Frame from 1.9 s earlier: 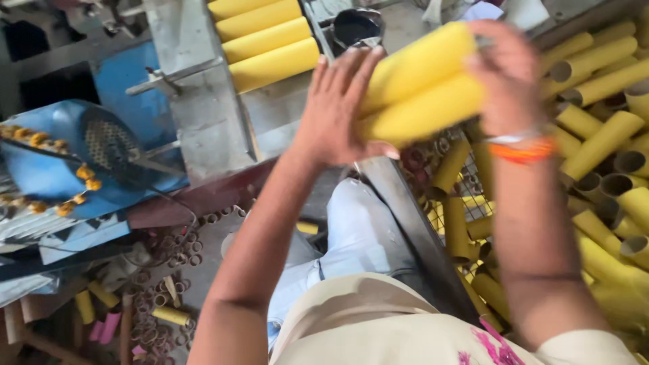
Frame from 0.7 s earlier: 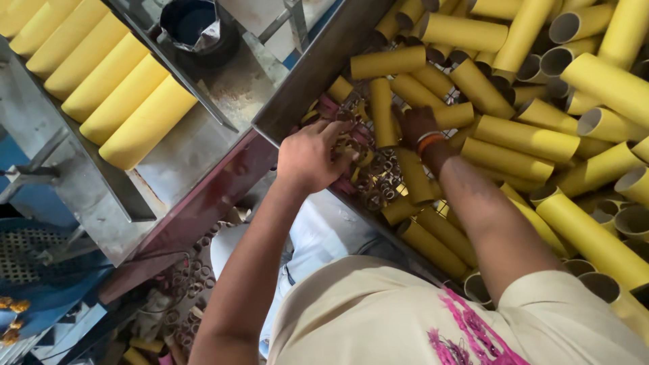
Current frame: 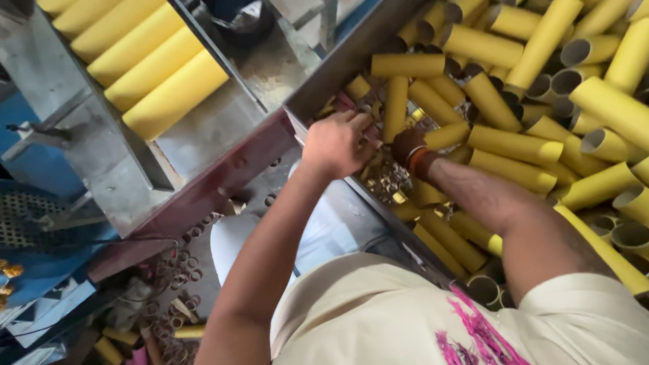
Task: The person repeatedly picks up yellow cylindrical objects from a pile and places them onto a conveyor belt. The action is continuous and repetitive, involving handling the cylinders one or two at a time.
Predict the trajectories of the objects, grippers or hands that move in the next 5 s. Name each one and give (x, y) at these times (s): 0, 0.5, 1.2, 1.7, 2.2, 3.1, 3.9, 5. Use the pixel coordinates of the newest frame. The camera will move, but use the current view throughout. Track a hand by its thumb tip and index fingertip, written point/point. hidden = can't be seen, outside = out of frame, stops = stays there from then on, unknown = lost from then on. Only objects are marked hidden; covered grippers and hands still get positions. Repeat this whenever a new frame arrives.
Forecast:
yellow cardboard tube: (396, 108) (385, 116) (172, 105) (76, 20) stops
yellow cardboard tube: (444, 137) (394, 170) (195, 130) (93, 41) stops
yellow cardboard tube: hidden hidden hidden hidden (448, 127) (417, 42) (169, 112) (111, 65)
yellow cardboard tube: hidden hidden hidden hidden (448, 148) (418, 96) (189, 133) (129, 90)
left hand: (376, 143)/(372, 119) (389, 169)/(367, 80) (212, 156)/(161, 84) (373, 147)/(365, 93) (367, 151)/(358, 116) (320, 184)/(325, 159) (234, 133)/(187, 87) (367, 143)/(354, 118)
right hand: (394, 148)/(399, 147) (448, 140)/(435, 106) (229, 62)/(237, 51) (392, 148)/(394, 126) (478, 115)/(489, 93) (487, 41)/(500, 2) (344, 80)/(344, 73) (427, 66)/(430, 59)

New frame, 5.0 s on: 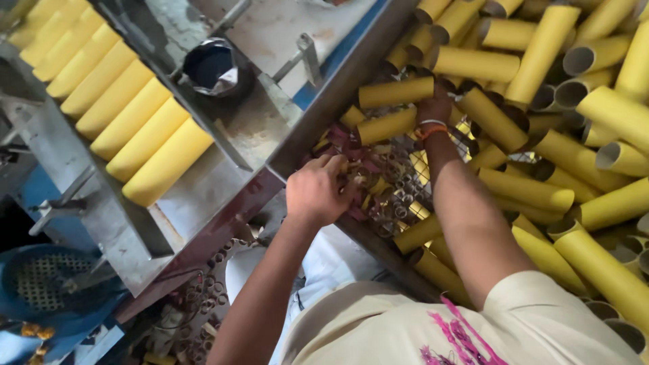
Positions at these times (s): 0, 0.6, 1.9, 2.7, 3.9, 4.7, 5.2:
yellow cardboard tube: (396, 92) (362, 78) (136, 164) stops
yellow cardboard tube: (388, 126) (383, 119) (106, 134) stops
yellow cardboard tube: hidden hidden hidden (393, 132) (398, 112) (140, 153) (160, 157)
yellow cardboard tube: hidden hidden (344, 194) (347, 153) (360, 141) (138, 211) (176, 187)
left hand: (358, 181)/(344, 158) (299, 208)/(264, 172) (309, 206)/(289, 158) (344, 192)/(333, 172) (341, 191)/(334, 179) (182, 206)/(89, 156) (200, 204)/(144, 161)
right hand: (420, 87)/(423, 79) (433, 75)/(442, 43) (413, 161)/(426, 144) (370, 161)/(376, 153) (381, 135)/(380, 131) (166, 148)/(168, 144) (326, 123)/(326, 111)

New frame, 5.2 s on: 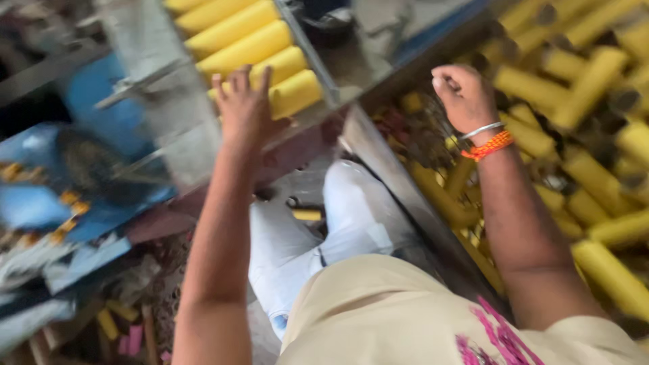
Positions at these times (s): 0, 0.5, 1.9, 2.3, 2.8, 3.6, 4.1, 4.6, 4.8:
yellow cardboard tube: (266, 73) (237, 44) (237, 44) (237, 44) (237, 44) hidden hidden hidden hidden
yellow cardboard tube: (286, 98) (247, 58) stops
yellow cardboard tube: hidden hidden (300, 58) (271, 78) (248, 60) stops
yellow cardboard tube: hidden hidden (315, 95) (287, 102) (263, 89) stops
yellow cardboard tube: hidden (506, 128) hidden hidden (510, 135) (539, 27) (359, 58) (320, 78) (282, 86)
yellow cardboard tube: hidden (491, 146) hidden hidden (493, 152) (520, 72) (372, 103) (336, 112) (298, 117)
left hand: (292, 126)/(267, 66) (439, 159)/(443, 127) (299, 109)/(251, 64) (286, 126)/(257, 74) (451, 178)/(455, 142) outside/(496, 342) outside outside outside
right hand: (435, 82)/(436, 73) (447, 156)/(456, 140) (329, 41)/(326, 20) (406, 74)/(409, 77) (515, 162)/(540, 145) (586, 57)/(592, 53) (425, 64)/(435, 32) (368, 67)/(364, 40) (319, 68)/(310, 49)

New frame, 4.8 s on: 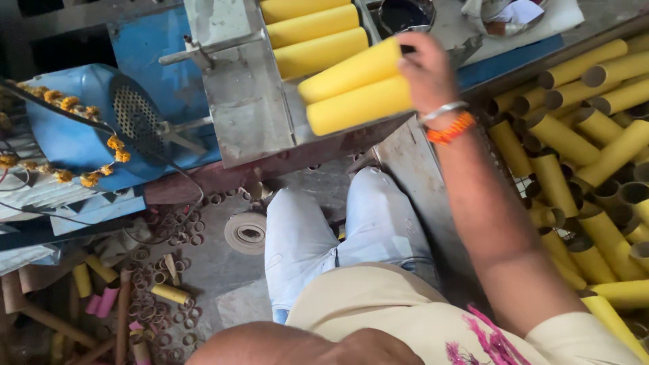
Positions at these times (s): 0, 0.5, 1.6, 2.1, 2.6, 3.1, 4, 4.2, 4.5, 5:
yellow cardboard tube: (351, 71) outside stops
yellow cardboard tube: (360, 104) (323, 7) stops
yellow cardboard tube: hidden hidden (514, 203) (520, 205) (569, 64) (342, 69) (342, 32) stops
yellow cardboard tube: hidden hidden (463, 222) (498, 211) (546, 115) (350, 101) (353, 61) stops
yellow cardboard tube: hidden hidden hidden hidden hidden hidden (452, 171) (510, 154) (494, 158) (528, 62)
yellow cardboard tube: hidden hidden hidden hidden hidden hidden hidden (511, 178) (480, 183) (514, 110)
left hand: outside (473, 256)/(478, 236) (485, 202)/(481, 194) (488, 207)/(484, 197) (401, 140)/(405, 136) (335, 122)/(325, 52) (485, 173)/(485, 147) (490, 168)/(490, 148) (485, 157)/(479, 154) (440, 148)/(433, 148)
right hand: (396, 62)/(393, 40) (532, 149)/(536, 140) (494, 222)/(509, 214) (547, 212)/(548, 213) (635, 91)/(633, 89) (374, 63)/(376, 42) (490, 143)/(505, 124) (548, 144)/(569, 128) (512, 164)/(512, 158) (591, 81)/(621, 56)

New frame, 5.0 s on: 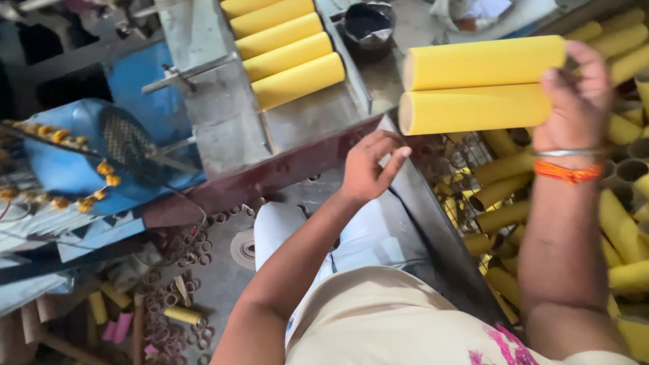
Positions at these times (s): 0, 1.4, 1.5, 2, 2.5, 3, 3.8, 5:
yellow cardboard tube: (485, 63) (262, 16) stops
yellow cardboard tube: (477, 108) (301, 106) stops
yellow cardboard tube: (494, 112) (494, 112) (494, 112) (494, 112) (492, 131) (484, 155) (296, 80) (276, 54)
yellow cardboard tube: hidden hidden hidden hidden (465, 174) (473, 181) (318, 109) (263, 53)
left hand: (406, 152)/(400, 152) (412, 167)/(420, 125) (449, 185)/(461, 145) (458, 188)/(456, 160) (457, 181)/(454, 161) (446, 184)/(451, 160) (307, 135)/(285, 73) (451, 201)/(453, 172)
right hand: (546, 75)/(570, 50) (469, 179)/(477, 165) (485, 180)/(504, 167) (518, 139)/(519, 131) (501, 139)/(505, 113) (512, 162)/(513, 154) (326, 68)/(328, 64) (502, 168)/(500, 169)

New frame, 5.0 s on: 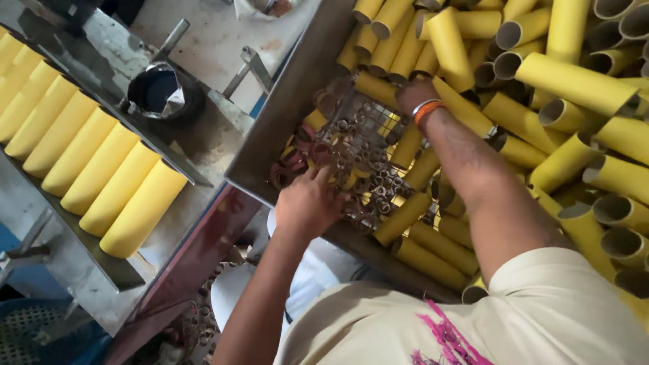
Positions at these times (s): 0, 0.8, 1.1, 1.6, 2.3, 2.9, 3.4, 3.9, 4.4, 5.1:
yellow cardboard tube: (408, 145) (372, 159) (276, 94) (123, 175) (91, 180) stops
yellow cardboard tube: (424, 167) (400, 161) (311, 135) (148, 201) (112, 200) stops
yellow cardboard tube: hidden hidden hidden hidden (369, 127) (377, 125) (332, 123) (173, 149) (95, 223) (82, 222)
yellow cardboard tube: hidden hidden hidden hidden (391, 139) (409, 137) (354, 145) (214, 185) (129, 239) (111, 237)
left hand: (342, 196)/(329, 167) (333, 181)/(316, 152) (216, 203)/(178, 181) (155, 228)/(59, 207) (271, 193)/(241, 155) (323, 185)/(308, 159) (308, 181)/(289, 149) (114, 234)/(124, 229) (175, 238)/(92, 204) (288, 210)/(261, 168)
right hand: (406, 100)/(407, 99) (383, 115)/(379, 115) (334, 65)/(331, 55) (135, 157)/(118, 144) (391, 120)/(400, 106) (365, 155)/(356, 144) (366, 114)/(354, 115) (253, 103)/(243, 102) (161, 174)/(142, 171) (343, 176)/(337, 154)

